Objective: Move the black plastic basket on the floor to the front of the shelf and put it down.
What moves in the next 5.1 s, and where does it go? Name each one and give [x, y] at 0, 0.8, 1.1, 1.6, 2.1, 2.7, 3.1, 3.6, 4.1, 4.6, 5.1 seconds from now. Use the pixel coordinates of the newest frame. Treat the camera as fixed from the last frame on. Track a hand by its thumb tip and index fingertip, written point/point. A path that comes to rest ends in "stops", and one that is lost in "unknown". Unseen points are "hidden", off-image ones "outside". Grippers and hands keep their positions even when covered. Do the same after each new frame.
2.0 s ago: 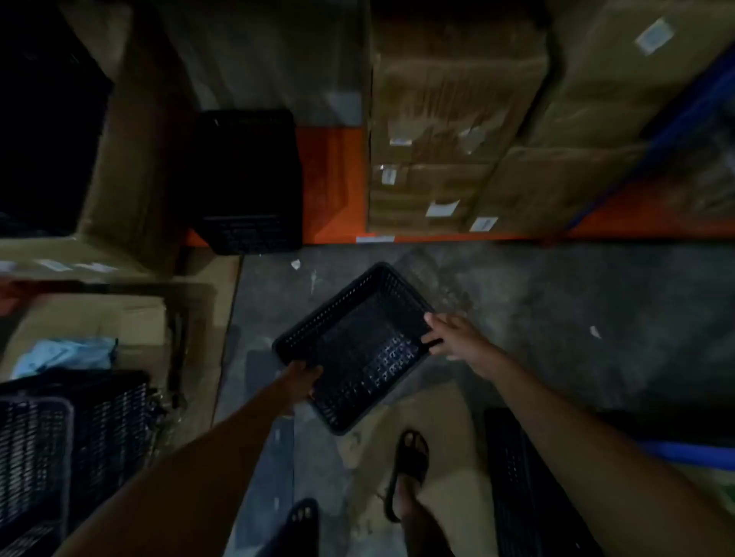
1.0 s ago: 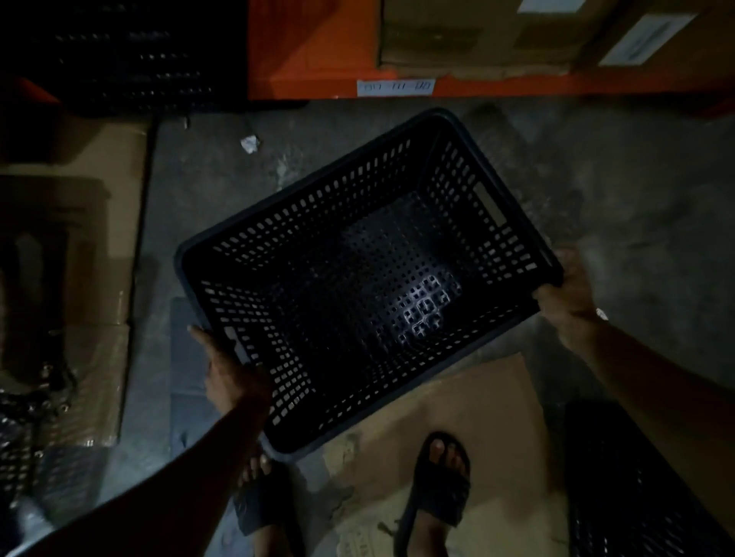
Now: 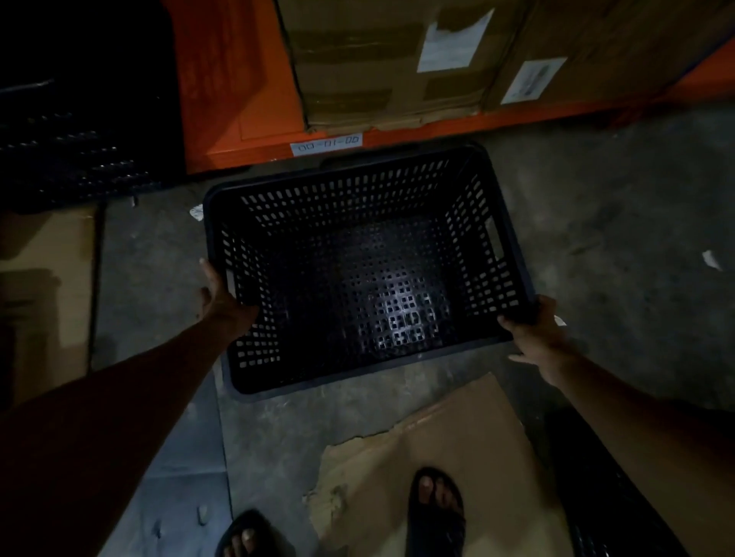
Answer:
black perforated plastic basket: [367, 271] [305, 227] stops
black perforated plastic basket: [603, 500] [603, 500] [603, 500] [594, 472] [604, 515] [606, 352] [432, 262] [384, 253] [380, 257] [381, 257] [379, 264]
left hand: [261, 305]/[204, 260] [501, 520]/[487, 447] outside/[617, 502] [668, 533]/[675, 434] outside/[663, 489] [543, 450]/[555, 353] [24, 324]/[52, 264] unknown
right hand: [498, 318]/[515, 302] outside outside outside outside outside outside [638, 171]/[626, 155] [614, 185]/[606, 169] [626, 176]/[617, 173] [632, 183]/[631, 178]

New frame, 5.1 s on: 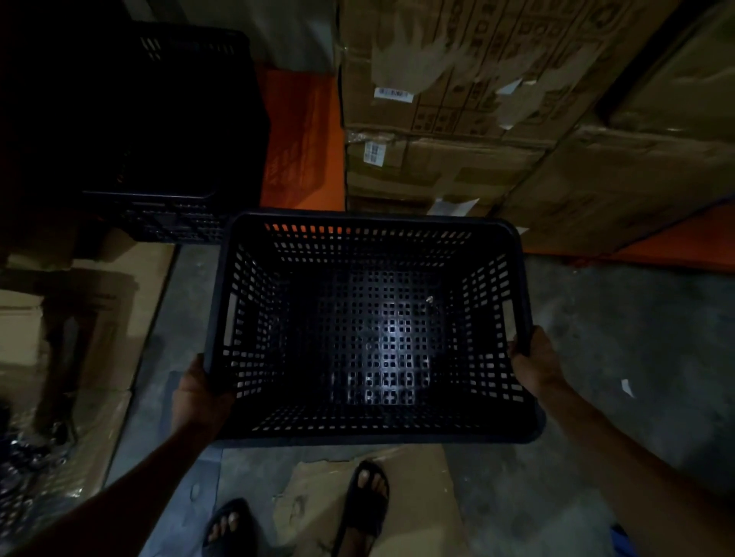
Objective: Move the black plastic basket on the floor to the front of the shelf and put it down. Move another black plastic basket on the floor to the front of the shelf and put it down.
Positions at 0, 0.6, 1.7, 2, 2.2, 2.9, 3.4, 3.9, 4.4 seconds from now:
black perforated plastic basket: [373, 330] [379, 328] [398, 313] stops
black perforated plastic basket: [178, 136] [178, 136] [178, 136] [178, 136] [178, 136] [178, 136] [178, 135] [130, 178] outside
left hand: [238, 386]/[222, 357] [232, 359]/[219, 361] [211, 368]/[166, 334] [46, 375]/[16, 334] outside [98, 216]/[98, 221] [132, 189]/[141, 202] [37, 219]/[62, 221] outside
right hand: [513, 346]/[516, 341] [509, 357]/[525, 341] [438, 352]/[479, 304] [225, 304]/[293, 242] [64, 249]/[168, 209] [185, 163]/[213, 150] [221, 178]/[231, 158] [165, 204]/[183, 185] outside

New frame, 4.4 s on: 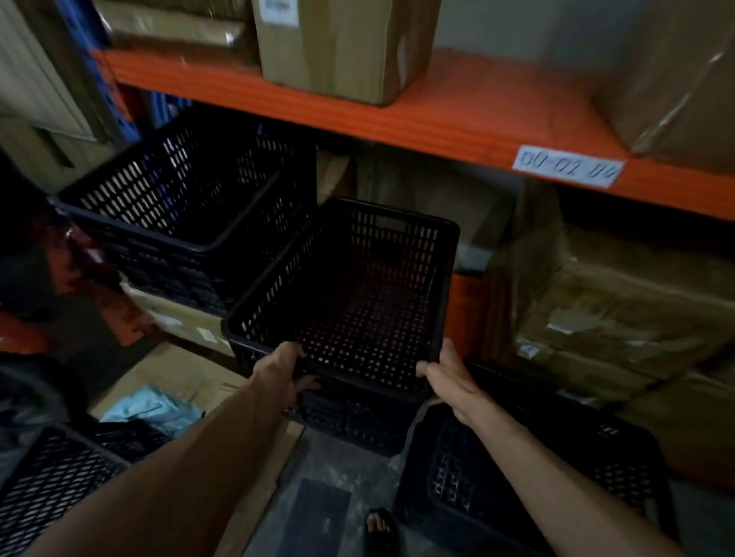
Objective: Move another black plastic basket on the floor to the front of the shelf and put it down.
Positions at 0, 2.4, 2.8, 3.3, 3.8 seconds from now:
black perforated plastic basket: [350, 316] [578, 446] [571, 446] [580, 457] [582, 458]
left hand: [304, 358]/[306, 351] [480, 370]/[470, 343] [479, 380]/[473, 340] [487, 386]/[468, 343] [482, 399]/[462, 347]
right hand: [418, 367]/[422, 338] outside outside outside outside

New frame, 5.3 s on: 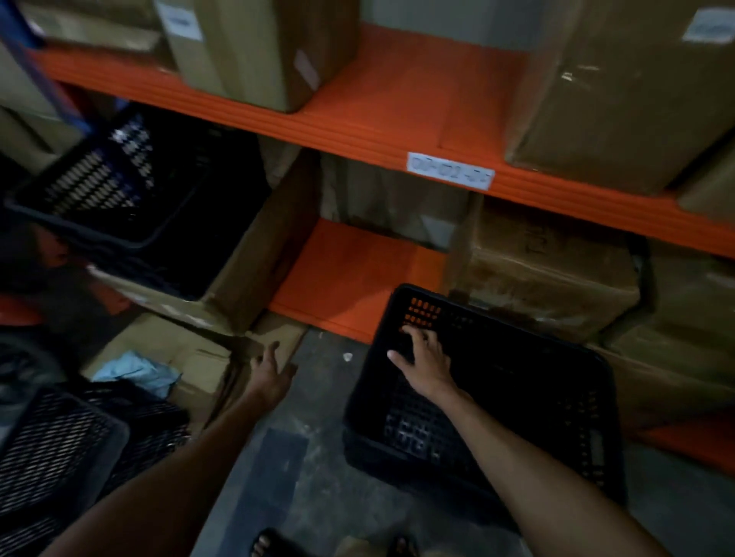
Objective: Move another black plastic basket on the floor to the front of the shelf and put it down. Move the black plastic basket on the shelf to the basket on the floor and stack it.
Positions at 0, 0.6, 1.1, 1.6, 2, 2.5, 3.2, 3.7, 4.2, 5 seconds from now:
black perforated plastic basket: [144, 195] [144, 195] [144, 195] [107, 208] [66, 245] [74, 264] [386, 429] [509, 416] [526, 376] [552, 371]
left hand: [294, 366]/[275, 346] [88, 256]/[85, 265] [108, 230]/[108, 245] [17, 238]/[3, 228] outside outside [108, 365]/[176, 264] [354, 320]/[384, 280] [375, 310]/[375, 272] [396, 304]/[391, 271]
right hand: [390, 351]/[401, 329] [186, 218]/[202, 220] [189, 184]/[224, 174] [156, 227]/[184, 209] [107, 260]/[157, 262] [239, 302]/[310, 293] outside [726, 554]/outside outside outside

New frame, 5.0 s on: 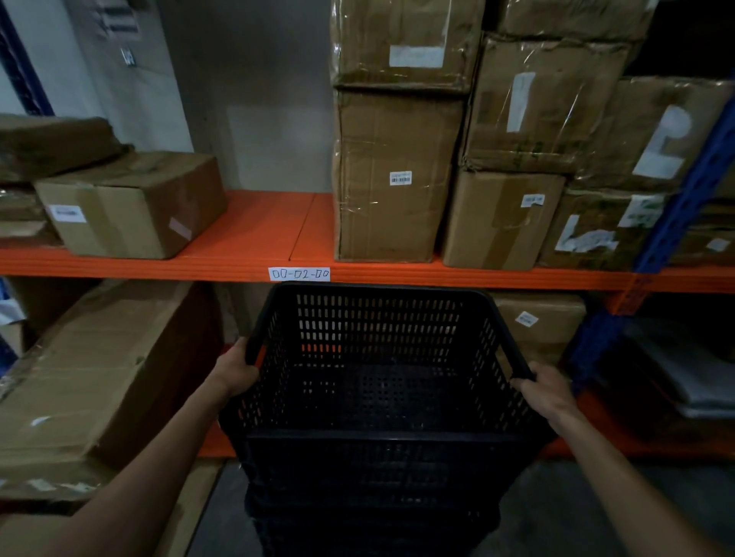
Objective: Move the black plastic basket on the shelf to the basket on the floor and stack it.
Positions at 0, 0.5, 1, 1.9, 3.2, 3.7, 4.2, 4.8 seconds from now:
left hand: [260, 369]/[256, 348] [260, 376]/[249, 351] [250, 377]/[246, 345] [260, 370]/[251, 349] [265, 380]/[256, 353] [259, 381]/[259, 350] [252, 378]/[247, 342] [267, 385]/[244, 335]
right hand: [512, 380]/[511, 382] [512, 396]/[507, 394] [507, 385]/[507, 388] [507, 372]/[513, 380] [505, 391]/[519, 392] [500, 387]/[510, 380] [496, 394]/[508, 379] [471, 387]/[484, 358]

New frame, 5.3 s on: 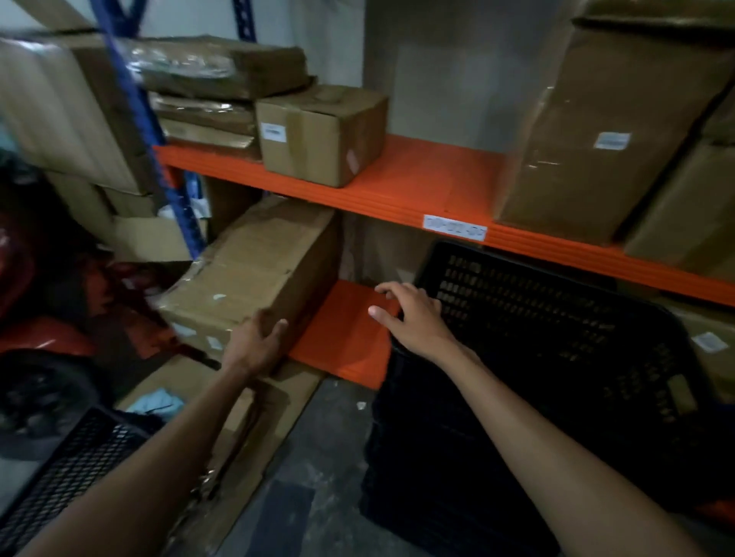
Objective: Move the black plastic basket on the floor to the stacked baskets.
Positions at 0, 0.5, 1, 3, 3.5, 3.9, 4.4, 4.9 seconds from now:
black perforated plastic basket: [69, 471] [69, 471] [40, 468] [162, 219] [427, 210] [569, 242] [610, 281] [628, 286]
left hand: [284, 321]/[273, 315] [78, 454]/[79, 459] [22, 528]/[20, 533] unknown
right hand: [371, 307]/[373, 291] [130, 385]/[142, 378] [108, 425]/[122, 419] [359, 208]/[358, 191] [672, 234]/[675, 218] outside outside outside

